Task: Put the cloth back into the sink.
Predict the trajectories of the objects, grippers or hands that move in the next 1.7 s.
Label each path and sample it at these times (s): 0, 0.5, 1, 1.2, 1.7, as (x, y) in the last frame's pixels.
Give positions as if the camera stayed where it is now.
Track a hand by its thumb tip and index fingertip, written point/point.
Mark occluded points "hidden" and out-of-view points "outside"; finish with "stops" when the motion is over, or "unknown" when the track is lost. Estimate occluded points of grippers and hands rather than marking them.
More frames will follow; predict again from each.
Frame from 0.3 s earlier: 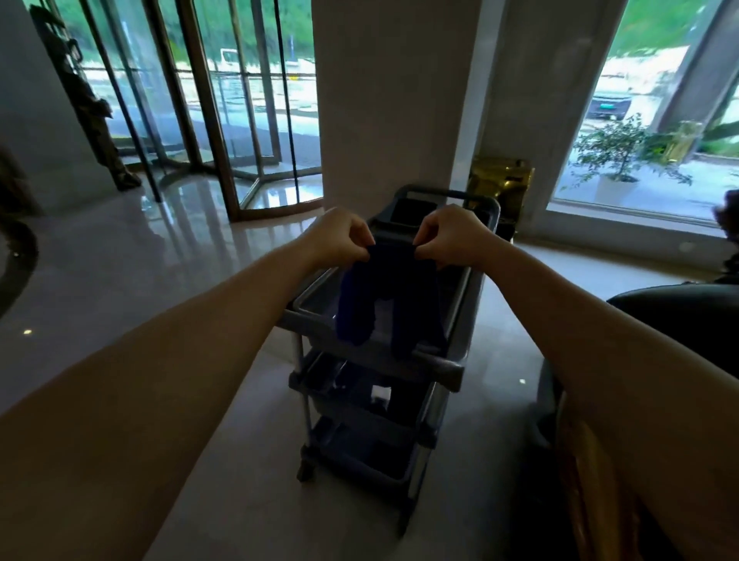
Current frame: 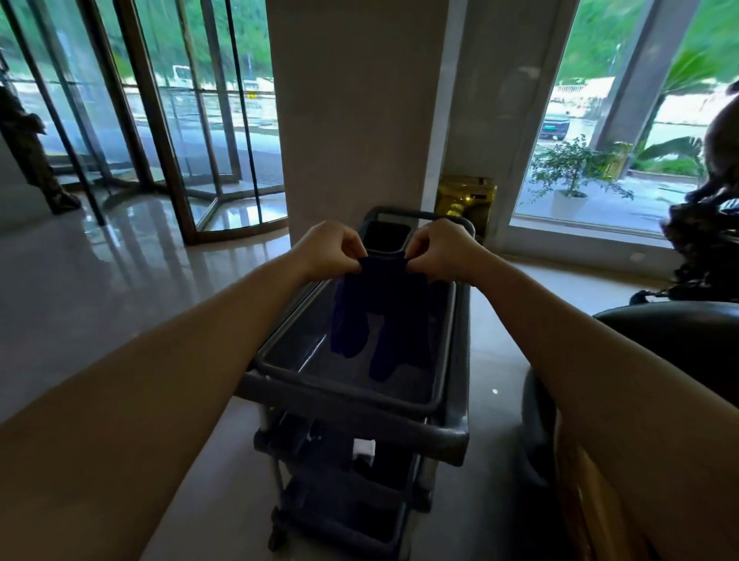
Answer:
dark blue cloth: (385, 307) (382, 271) (377, 312) (372, 335) (373, 343)
left hand: (358, 268)/(365, 264) (367, 248)/(372, 246) (363, 293)/(370, 292) (362, 315)/(369, 314) (366, 329)/(370, 324)
right hand: (408, 267)/(407, 266) (402, 251)/(401, 249) (396, 303)/(395, 300) (392, 325)/(392, 323) (391, 338)/(391, 333)

